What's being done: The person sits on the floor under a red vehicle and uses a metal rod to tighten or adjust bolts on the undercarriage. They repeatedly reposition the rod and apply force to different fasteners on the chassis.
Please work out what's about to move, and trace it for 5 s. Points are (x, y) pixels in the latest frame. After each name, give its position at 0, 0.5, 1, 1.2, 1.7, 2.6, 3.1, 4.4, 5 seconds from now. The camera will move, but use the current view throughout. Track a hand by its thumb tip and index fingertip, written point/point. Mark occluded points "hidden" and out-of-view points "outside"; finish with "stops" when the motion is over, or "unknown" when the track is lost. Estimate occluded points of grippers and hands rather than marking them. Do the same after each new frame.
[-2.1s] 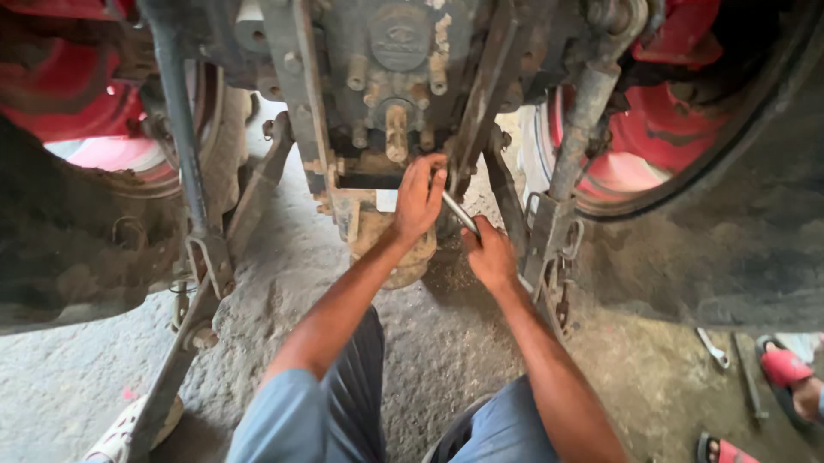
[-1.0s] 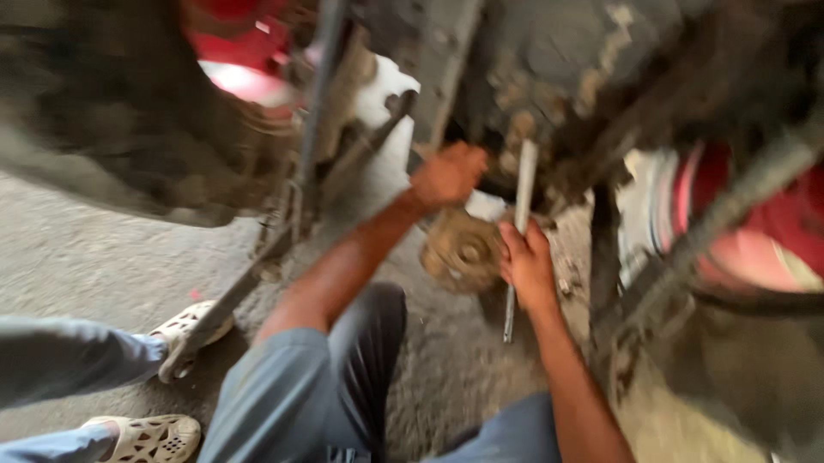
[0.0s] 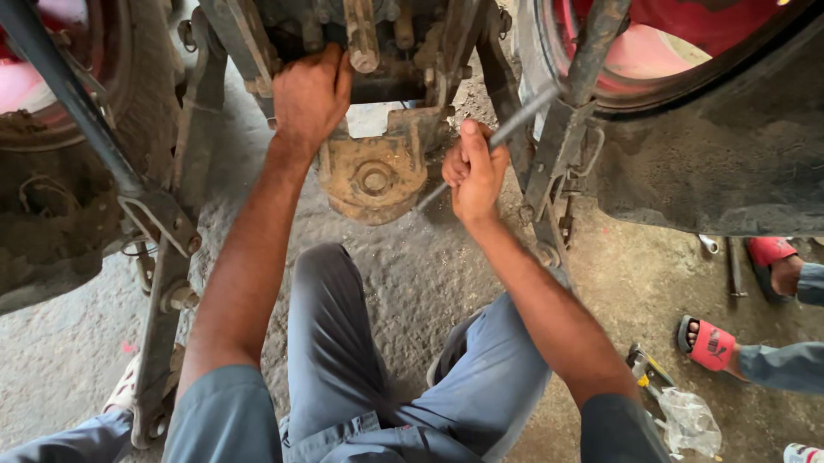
steel rod wrench: (487, 148) (475, 148) (492, 149) (491, 136) (474, 150) (466, 158) (470, 176) (446, 184) (441, 173)
left hand: (348, 56)/(337, 59) (348, 53)/(337, 59) (351, 53)/(338, 60) (349, 52)/(336, 60) (347, 50)/(336, 54) (350, 50)/(341, 52) (357, 52)/(346, 54) (415, 67)/(409, 75) (415, 63)/(401, 83)
right hand: (470, 128)/(468, 158) (452, 139)/(454, 171) (473, 122)/(466, 156) (487, 93)/(481, 121) (470, 123)/(465, 118) (455, 136)/(455, 114) (463, 157)/(464, 155) (441, 172)/(439, 166) (435, 145)/(434, 135)

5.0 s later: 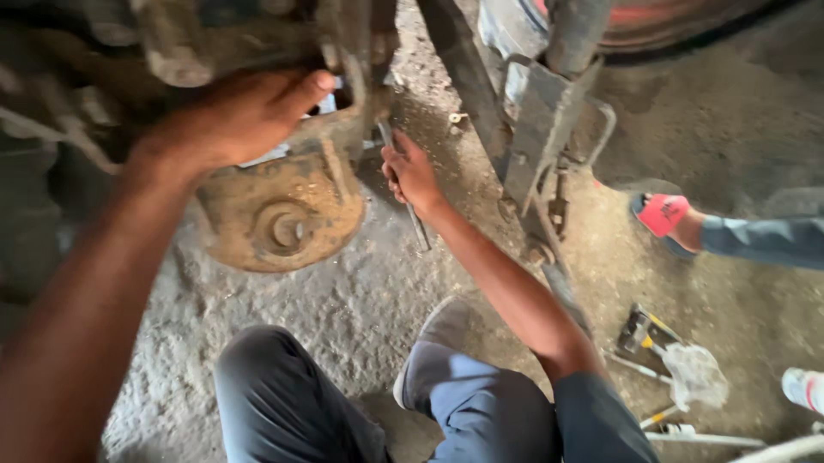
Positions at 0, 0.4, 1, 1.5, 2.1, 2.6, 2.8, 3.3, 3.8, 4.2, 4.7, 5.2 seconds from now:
steel rod wrench: (404, 185) (385, 155) (408, 167) (427, 155) (420, 169) (392, 176) (389, 185) (370, 178) (392, 210) (431, 119) (435, 112) (446, 86)
left hand: (327, 81)/(319, 101) (328, 73)/(321, 99) (317, 75)/(318, 95) (314, 76)/(317, 83) (332, 100)/(321, 117) (354, 128)/(323, 116) (352, 126)/(326, 107) (349, 127)/(331, 114) (355, 132)/(334, 117) (362, 128)/(351, 114) (351, 125)/(349, 112) (355, 128)/(319, 83)
right hand: (389, 152)/(386, 136) (377, 125)/(373, 129) (380, 144)/(380, 141) (392, 126)/(403, 127) (393, 139)/(395, 148) (384, 129)/(376, 140) (382, 148)/(372, 157) (374, 149)/(349, 150) (387, 194)/(378, 208) (428, 132)/(439, 131) (438, 128)/(444, 121) (455, 102)/(454, 101)

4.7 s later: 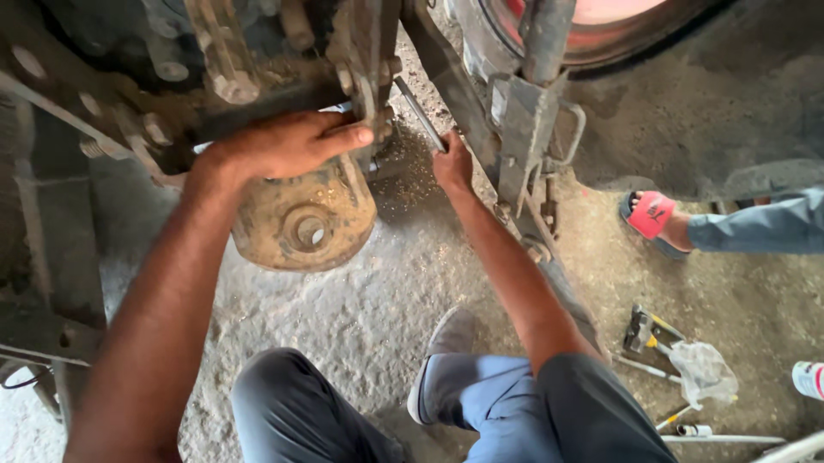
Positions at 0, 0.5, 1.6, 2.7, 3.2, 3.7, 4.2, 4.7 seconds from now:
steel rod wrench: (433, 132) (441, 109) (440, 115) (464, 139) (408, 195) (385, 197) (381, 216) hidden
left hand: (366, 135)/(361, 128) (369, 138)/(336, 103) (405, 185)/(391, 161) (406, 184)/(390, 156) (407, 183)/(389, 163) (386, 135)/(357, 120) (386, 119)/(359, 134) (386, 119)/(357, 134)
right hand: (436, 147)/(441, 141) (450, 123)/(449, 123) (432, 116)/(455, 98) (466, 132)/(474, 117) (396, 170)/(390, 175) (387, 154)/(375, 152) (389, 201)/(365, 208) (382, 196)/(363, 190)

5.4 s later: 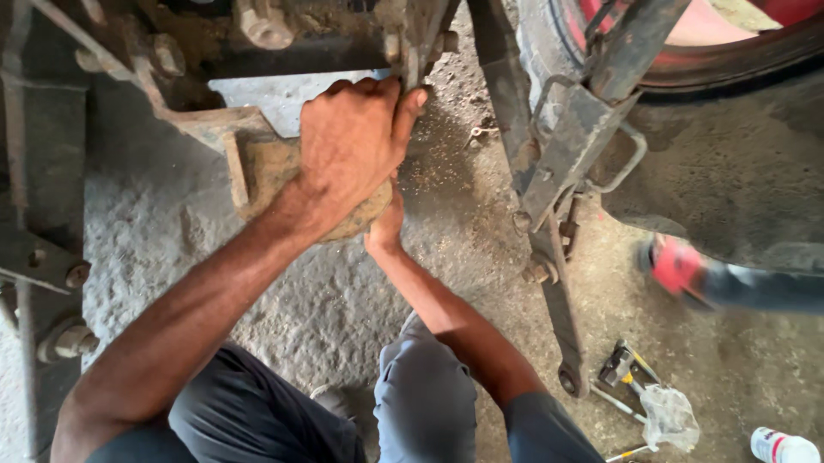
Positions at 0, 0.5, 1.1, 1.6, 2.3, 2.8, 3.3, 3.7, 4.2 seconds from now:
steel rod wrench: hidden hidden (458, 136) (480, 96) (479, 98) (472, 97) (484, 100) (493, 113) (489, 110)
grey metal hitch lift linkage: (573, 141) (573, 141) (573, 141) (573, 141) (573, 141) (573, 141) (598, 134) (607, 125) (604, 123)
left hand: (422, 95)/(387, 113) (428, 97)/(389, 108) (425, 101)/(382, 109) (423, 101)/(384, 104) (482, 177)/(485, 172) (491, 110)/(494, 103) (497, 109)/(511, 122) (501, 110)/(518, 121) (499, 112)/(509, 132)
right hand: (388, 179)/(376, 160) (383, 175)/(375, 162) (458, 168)/(463, 162) (527, 149)/(535, 139) (497, 133)/(507, 126) (504, 216)/(510, 195) (629, 148)/(664, 133) (665, 131)/(662, 116) (663, 127)/(667, 116)

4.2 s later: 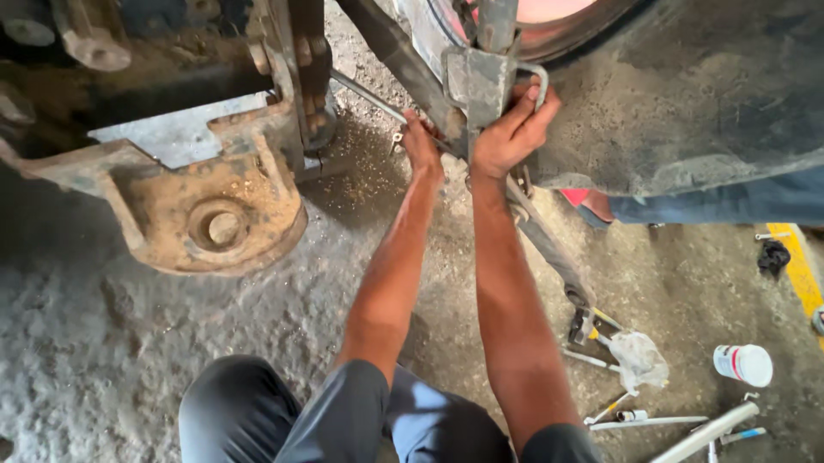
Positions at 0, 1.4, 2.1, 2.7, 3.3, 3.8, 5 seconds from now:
steel rod wrench: (397, 114) (382, 197) (382, 99) (399, 88) (389, 120) (376, 116) (338, 144)
grey metal hitch lift linkage: (484, 100) (485, 117) (476, 118) stops
left hand: (406, 115)/(420, 132) (400, 213)/(404, 220) (386, 227)/(361, 180) (368, 196)/(345, 151) (359, 201)/(343, 163) (353, 194)/(343, 171) (329, 177)/(326, 148)
right hand: (533, 93)/(536, 83) (516, 121)/(553, 100) (355, 97)/(348, 98) (373, 60)/(371, 55) (406, 61)/(387, 73) (355, 72)/(343, 99) (286, 119)/(286, 124)

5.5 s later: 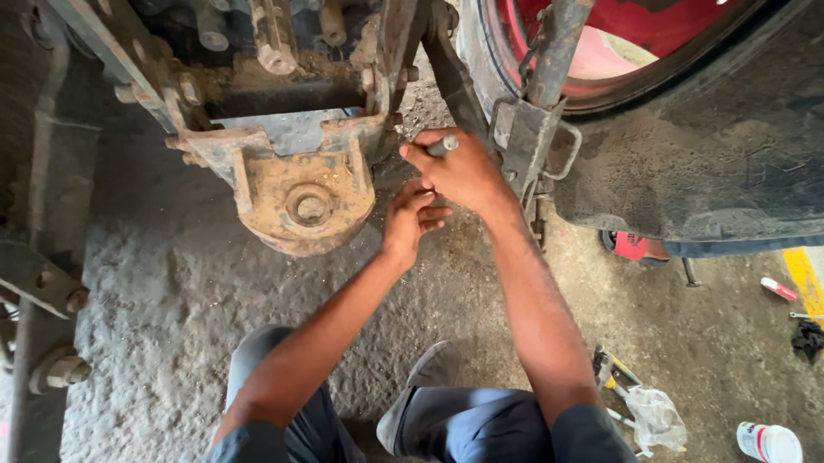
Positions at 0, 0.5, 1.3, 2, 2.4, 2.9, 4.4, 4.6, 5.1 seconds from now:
steel rod wrench: (425, 165) (419, 172) (409, 210) (405, 216) (412, 215) (425, 206) (436, 195) (427, 197) hidden
left hand: (429, 195)/(433, 186) (424, 188)/(427, 178) (415, 194)/(425, 200) (413, 193)/(416, 197) (416, 193)/(424, 201) (436, 196)/(441, 208) (442, 199)/(431, 171) (439, 197)/(429, 171) (431, 204)/(438, 192)
right hand: (406, 153)/(411, 155) (399, 151)/(402, 143) (432, 162)/(432, 152) (393, 176)/(400, 193) (397, 177)/(397, 184) (417, 188)/(406, 173) (418, 198)/(419, 202) (416, 206)/(421, 205) (422, 202)/(417, 198)

